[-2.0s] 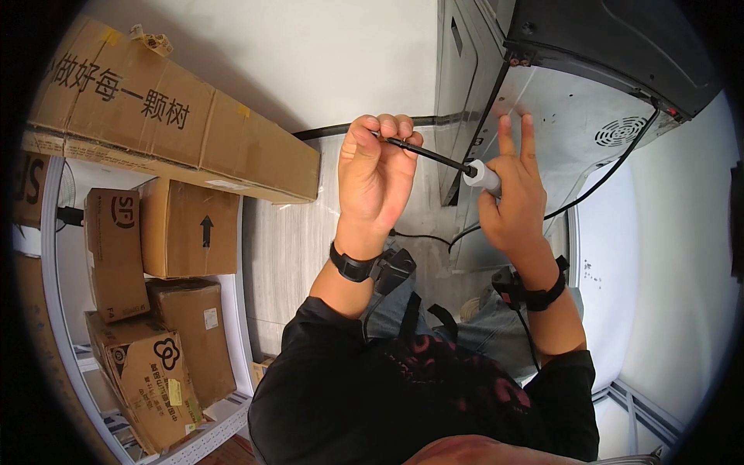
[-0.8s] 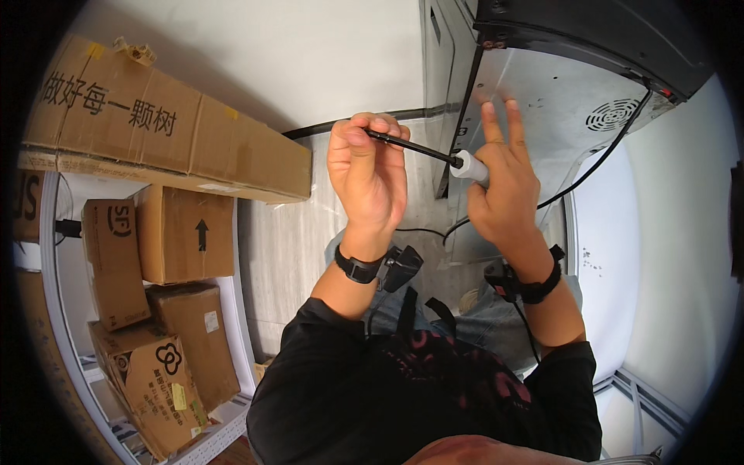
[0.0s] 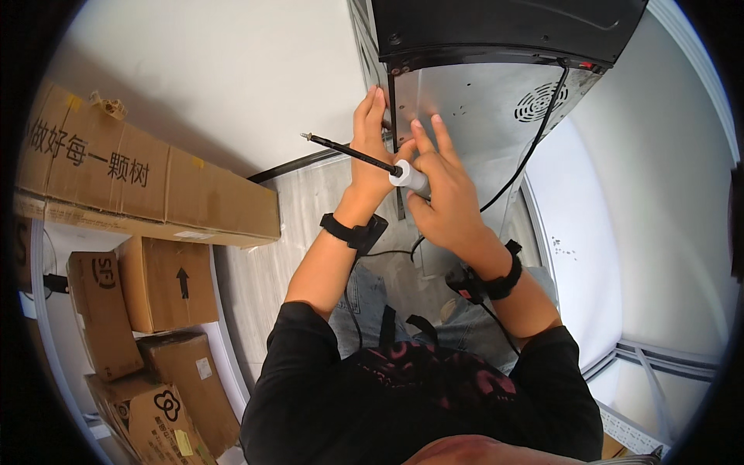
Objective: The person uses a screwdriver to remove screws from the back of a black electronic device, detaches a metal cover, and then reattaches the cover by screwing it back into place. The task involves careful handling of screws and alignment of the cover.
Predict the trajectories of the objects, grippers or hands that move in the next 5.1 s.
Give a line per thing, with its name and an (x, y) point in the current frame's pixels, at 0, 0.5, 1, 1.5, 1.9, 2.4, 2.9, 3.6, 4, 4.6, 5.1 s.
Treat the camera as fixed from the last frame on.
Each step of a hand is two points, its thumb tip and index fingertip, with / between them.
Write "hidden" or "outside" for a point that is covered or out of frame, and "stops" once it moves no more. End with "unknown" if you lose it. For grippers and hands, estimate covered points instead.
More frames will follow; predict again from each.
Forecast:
gray-handled screwdriver: (403, 174) (484, 215) (455, 206) (455, 207) (456, 205) (457, 197) (454, 195) (447, 192) (452, 190) (442, 189) (442, 192)
small silver screw: (305, 136) (463, 106) (406, 105) stops
right hand: (422, 184)/(418, 168) (472, 253)/(494, 216) (457, 249)/(472, 216) (457, 251)/(472, 218) (467, 260)/(486, 220) (472, 282)/(514, 259) (475, 278)/(475, 278) (444, 293)/(464, 284) (450, 281)/(459, 276) (458, 276)/(463, 284) (440, 274)/(451, 269)

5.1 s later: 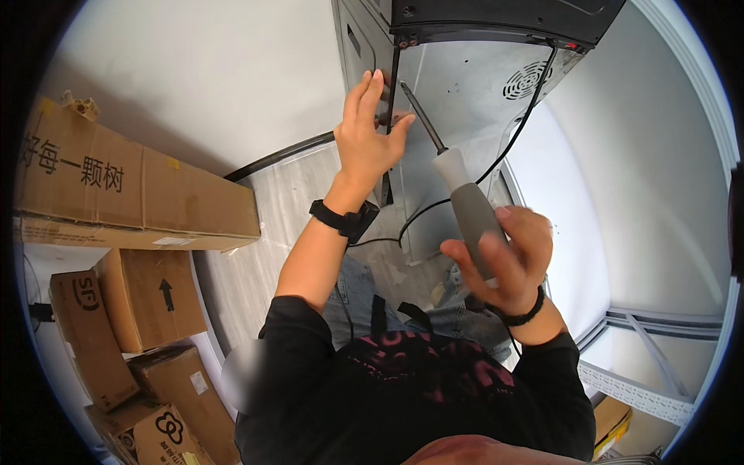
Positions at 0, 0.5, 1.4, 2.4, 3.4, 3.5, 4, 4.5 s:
gray-handled screwdriver: (450, 165) (481, 170) (579, 227) (547, 223) (564, 181) (572, 181) (576, 168) (569, 155)
small silver screw: hidden hidden hidden hidden (526, 141) (530, 138) (535, 110) (549, 94)
left hand: (402, 114)/(379, 70) (403, 114)/(373, 73) (516, 215)/(520, 209) (517, 171)/(521, 175) (522, 134)/(527, 140) (525, 130)/(531, 136) (533, 107)/(540, 110) (531, 93)/(538, 95)
right hand: (450, 249)/(470, 240) (482, 243)/(541, 228) (591, 246)/(581, 237) (556, 239)/(553, 227) (577, 201)/(581, 184) (584, 203)/(592, 185) (582, 206)/(595, 191) (568, 195)/(582, 182)

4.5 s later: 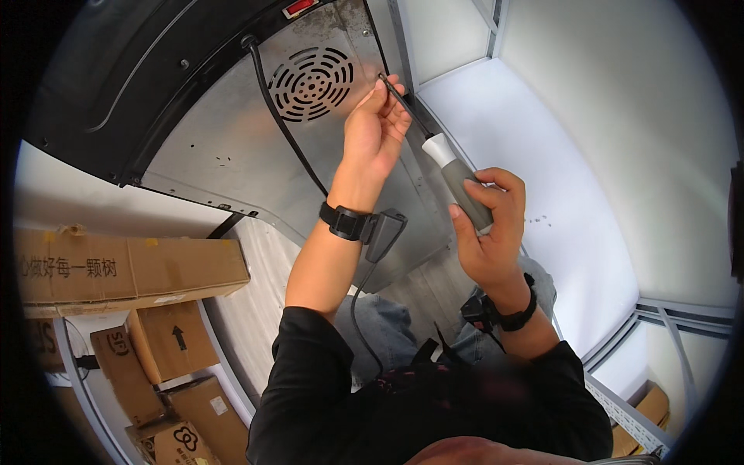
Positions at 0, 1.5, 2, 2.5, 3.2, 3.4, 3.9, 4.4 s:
gray-handled screwdriver: (438, 149) (433, 131) (429, 128) (430, 131) (427, 135) (428, 136) (457, 135) (548, 179)
left hand: (378, 82)/(394, 79) (403, 92)/(423, 98) (400, 92)/(417, 99) (408, 101)/(418, 101) (422, 123)/(428, 106) (418, 122)/(429, 105) (450, 137)/(453, 117) (523, 196)/(526, 180)
right hand: (457, 208)/(468, 185) (456, 194)/(477, 162) (457, 186)/(491, 147) (458, 184)/(495, 149) (446, 196)/(473, 157) (456, 188)/(470, 161) (498, 182)/(503, 161) (561, 203)/(559, 192)

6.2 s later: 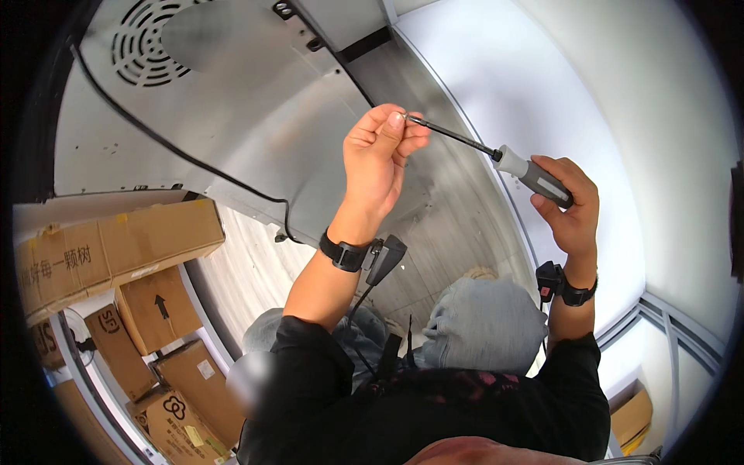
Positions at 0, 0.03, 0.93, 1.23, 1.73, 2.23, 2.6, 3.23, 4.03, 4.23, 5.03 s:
gray-handled screwdriver: (509, 162) (507, 159) (187, 233) (185, 253) (180, 251) (179, 254) (177, 255) (170, 249) (162, 246) (166, 240) (162, 239)
small silver screw: (405, 115) (399, 114) (176, 182) (164, 173) (138, 177) (138, 177) (137, 177) (125, 191) (112, 202) (125, 187) (114, 198)
left hand: (394, 112)/(405, 113) (388, 112)/(400, 113) (171, 184)/(177, 179) (164, 180)/(171, 172) (153, 172)/(162, 160) (155, 173)/(164, 160) (154, 172)/(164, 160) (148, 184)/(158, 176) (154, 182)/(164, 181) (148, 182)/(157, 186) (147, 188)/(161, 166)
right hand: (529, 196)/(537, 161) (529, 194)/(536, 158) (235, 285)/(207, 250) (219, 304)/(197, 289) (207, 302)/(188, 290) (204, 305)/(186, 294) (203, 305)/(184, 294) (190, 303)/(176, 288) (170, 308)/(162, 294) (186, 302)/(183, 283) (177, 302)/(164, 279)

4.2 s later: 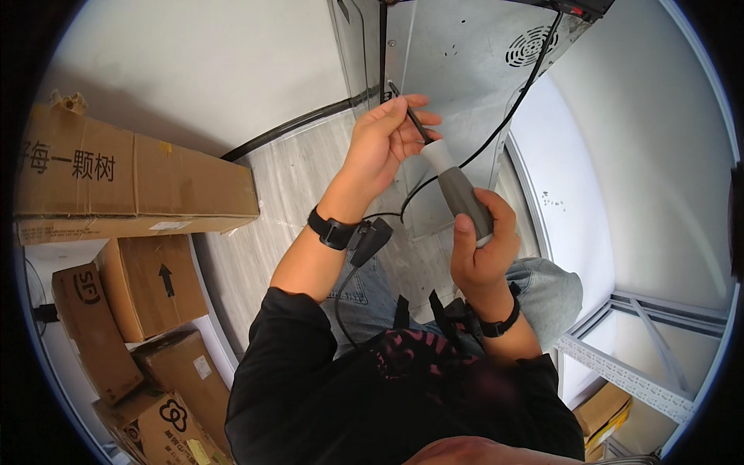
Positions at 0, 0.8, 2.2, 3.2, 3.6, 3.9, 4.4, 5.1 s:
gray-handled screwdriver: (437, 156) (435, 153) (574, 189) (542, 203) (531, 186) (536, 177) (554, 160) (433, 181)
small silver screw: hidden hidden hidden (519, 167) (499, 154) (496, 153) (478, 139) (387, 117)
left hand: (403, 96)/(419, 106) (398, 101)/(417, 92) (540, 184)/(540, 178) (515, 164)/(520, 165) (494, 153)/(501, 154) (492, 151)/(497, 151) (472, 137)/(479, 136) (379, 117)/(390, 115)
right hand: (447, 220)/(476, 194) (450, 215)/(483, 182) (578, 206)/(577, 199) (549, 218)/(551, 206) (543, 200)/(542, 187) (549, 190)/(547, 176) (572, 178)/(573, 159) (448, 223)/(457, 198)

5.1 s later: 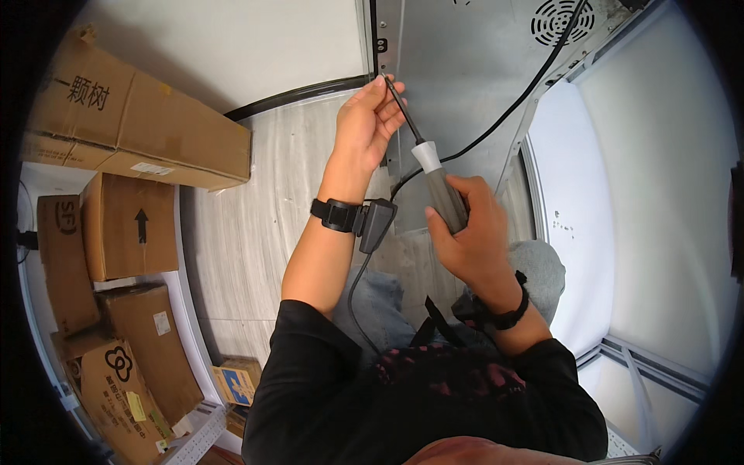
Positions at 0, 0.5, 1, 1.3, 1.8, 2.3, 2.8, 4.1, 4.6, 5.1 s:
gray-handled screwdriver: (425, 156) (415, 149) (400, 155) (399, 152) (401, 149) (399, 147) (394, 145) (497, 178) (598, 220) (569, 246)
left hand: (378, 79)/(392, 79) (378, 72)/(390, 75) (382, 89)/(400, 96) (384, 87)/(395, 98) (387, 94)/(400, 103) (384, 94)/(397, 103) (382, 93)/(393, 102) (463, 125)/(470, 124) (552, 205)/(551, 202) (543, 225)/(545, 222)
right hand: (435, 212)/(450, 182) (416, 203)/(437, 177) (398, 205)/(423, 185) (397, 209)/(428, 190) (400, 200)/(432, 190) (405, 192)/(422, 190) (387, 197)/(419, 185) (518, 230)/(531, 206) (599, 240)/(596, 235) (569, 259)/(566, 254)

